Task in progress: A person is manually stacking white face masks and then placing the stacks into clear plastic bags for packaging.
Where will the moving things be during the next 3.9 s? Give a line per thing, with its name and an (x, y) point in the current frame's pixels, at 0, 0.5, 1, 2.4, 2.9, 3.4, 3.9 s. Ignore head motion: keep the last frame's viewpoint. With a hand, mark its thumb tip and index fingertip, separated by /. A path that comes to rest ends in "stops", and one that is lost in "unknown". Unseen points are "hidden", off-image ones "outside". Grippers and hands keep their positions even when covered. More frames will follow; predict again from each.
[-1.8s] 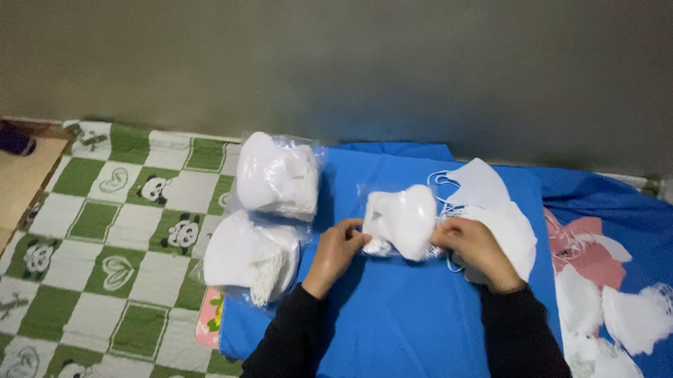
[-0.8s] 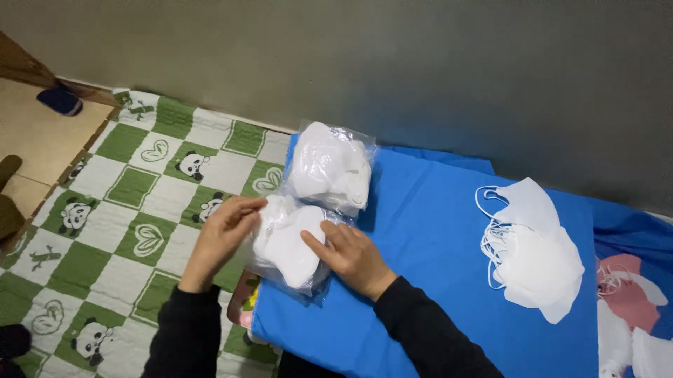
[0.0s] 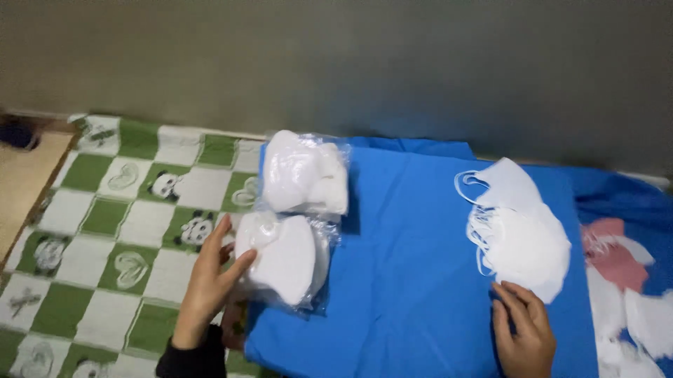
bunch of white face masks: hidden hidden hidden (616, 369) (616, 369) (616, 369) (602, 363)
left hand: (254, 256)/(228, 219) (273, 271)/(269, 256) (268, 263)/(250, 226) (419, 270)/(424, 247) stops
right hand: (495, 310)/(496, 289) (465, 306)/(462, 289) (461, 309)/(458, 294) (601, 353)/(615, 351) (549, 328)/(566, 306) (543, 319)/(544, 309) (602, 344)/(625, 332)

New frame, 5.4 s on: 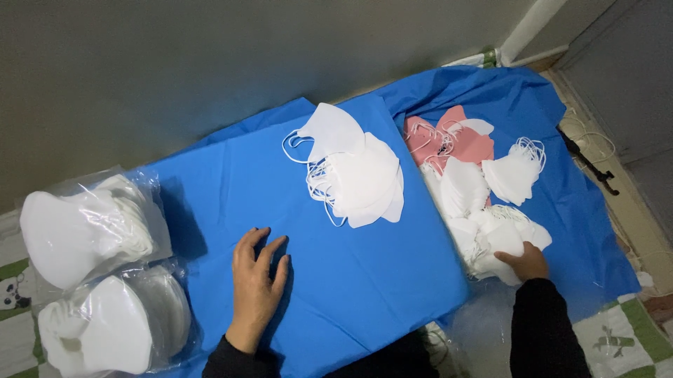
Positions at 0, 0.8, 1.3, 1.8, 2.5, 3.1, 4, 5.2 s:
bunch of white face masks: (503, 246) (507, 218) (363, 185) (365, 188) (344, 201) stops
white face mask: hidden hidden hidden hidden (384, 177) (276, 240) (284, 239) hidden
white face mask: hidden hidden hidden hidden hidden (384, 189) (390, 186) (292, 232)
left hand: (287, 260)/(284, 240) (290, 261)/(285, 239) (289, 262)/(285, 242) (293, 263)/(288, 243) (293, 262)/(282, 239) (237, 243)/(237, 233) (250, 241)/(246, 229) (252, 246)/(243, 218)
right hand: (496, 254)/(517, 251) (527, 230)/(541, 203) (379, 187)/(408, 138) (406, 193)/(420, 169) (414, 193)/(421, 181) (311, 241)/(306, 208) (401, 191)/(423, 163) (310, 233)/(315, 197)

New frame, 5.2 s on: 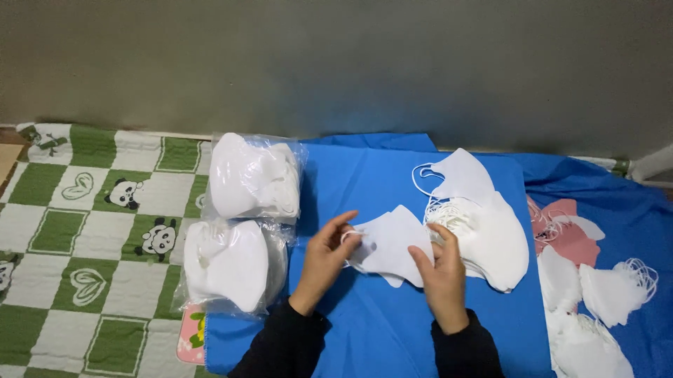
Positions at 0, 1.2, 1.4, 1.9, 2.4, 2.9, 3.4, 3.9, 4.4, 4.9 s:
white face mask: (396, 245) (378, 248) (379, 247) (383, 248) (383, 248) (383, 248) hidden hidden hidden hidden
white face mask: hidden hidden hidden hidden (497, 243) (464, 256) (387, 248) stops
left hand: (359, 241)/(357, 214) (360, 242)/(353, 220) (360, 243)/(357, 224) (354, 240)/(355, 226) (356, 241)/(356, 225) (377, 259)/(366, 211) (351, 233)/(354, 219) (344, 235)/(348, 228) (348, 238)/(345, 218) (357, 240)/(354, 216)
right hand: (411, 253)/(428, 223) (396, 252)/(409, 230) (396, 250)/(409, 230) (463, 258)/(474, 245) (497, 258)/(533, 241) (490, 276)/(490, 263) (412, 260)/(418, 228) (406, 258)/(404, 235) (441, 260)/(441, 244) (498, 262)/(534, 250)

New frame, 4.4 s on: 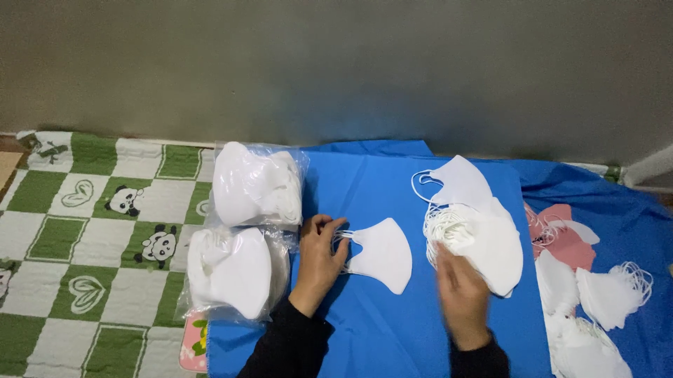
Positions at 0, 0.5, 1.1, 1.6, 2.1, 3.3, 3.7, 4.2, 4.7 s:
white face mask: hidden (489, 245) (490, 244) (490, 244) (488, 243) (368, 249) (369, 249) (372, 250) (380, 244)
left hand: (347, 242)/(343, 222) (355, 243)/(352, 220) (357, 243)/(353, 221) (356, 244)/(354, 222) (357, 245)/(354, 222) (342, 235)/(345, 224) (341, 240)/(343, 232) (355, 250)/(359, 232) (332, 249)/(345, 229)
right hand: (438, 262)/(438, 246) (493, 264)/(527, 252) (495, 262)/(528, 245) (494, 261)/(527, 249) (497, 262)/(524, 242) (408, 260)/(412, 233) (407, 257)/(404, 237) (388, 282)/(394, 252) (397, 278)/(394, 256)

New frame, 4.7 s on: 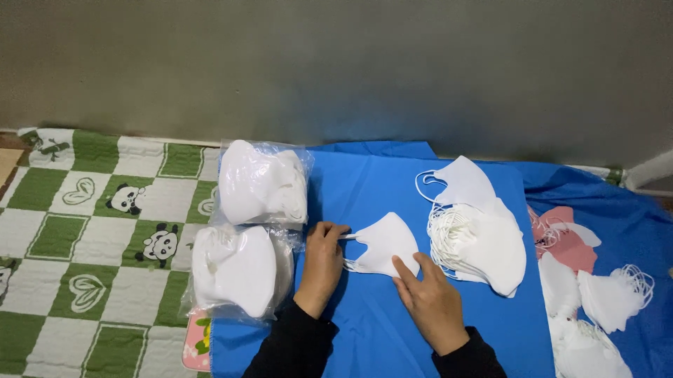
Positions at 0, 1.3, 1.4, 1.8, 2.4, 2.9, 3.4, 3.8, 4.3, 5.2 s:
white face mask: (493, 250) (489, 252) (484, 253) (411, 267) (384, 248) stops
left hand: (335, 250)/(348, 230) (356, 241)/(354, 225) (362, 241)/(359, 222) (376, 269)/(373, 226) (345, 241)/(348, 232) (346, 246)/(345, 231) (351, 241)/(344, 224) (350, 240)/(343, 225) (351, 236)/(341, 226) (349, 233)/(341, 225)
right hand: (399, 279)/(397, 258) (512, 267)/(525, 259) (513, 265)/(523, 260) (446, 264)/(445, 253) (412, 256)/(409, 235) (421, 263)/(412, 236) (496, 263)/(531, 247) (496, 264)/(534, 246) (498, 263)/(532, 245) (501, 261)/(528, 242)

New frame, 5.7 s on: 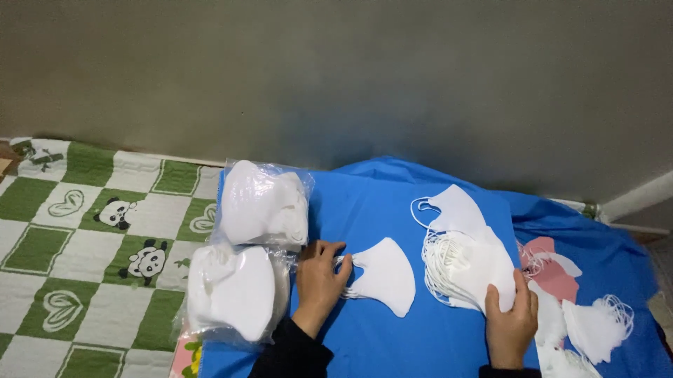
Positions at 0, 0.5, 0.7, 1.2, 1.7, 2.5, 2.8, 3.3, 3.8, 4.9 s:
white face mask: (488, 273) (490, 277) (489, 283) (453, 305) (386, 268) (383, 273) (388, 271) stops
left hand: (347, 257)/(340, 246) (346, 259)/(342, 247) (347, 261)/(343, 248) (362, 269)/(358, 244) (353, 263)/(349, 239) (345, 268)/(351, 250) (349, 266)/(348, 245) stops
right hand: (492, 292)/(518, 274) (498, 298)/(521, 281) (510, 305)/(520, 290) (475, 327)/(481, 309) (410, 281)/(408, 258) (411, 283)/(411, 261) (460, 283)/(468, 260) (484, 287)/(523, 276) (484, 286)/(519, 273) (499, 289)/(520, 266)

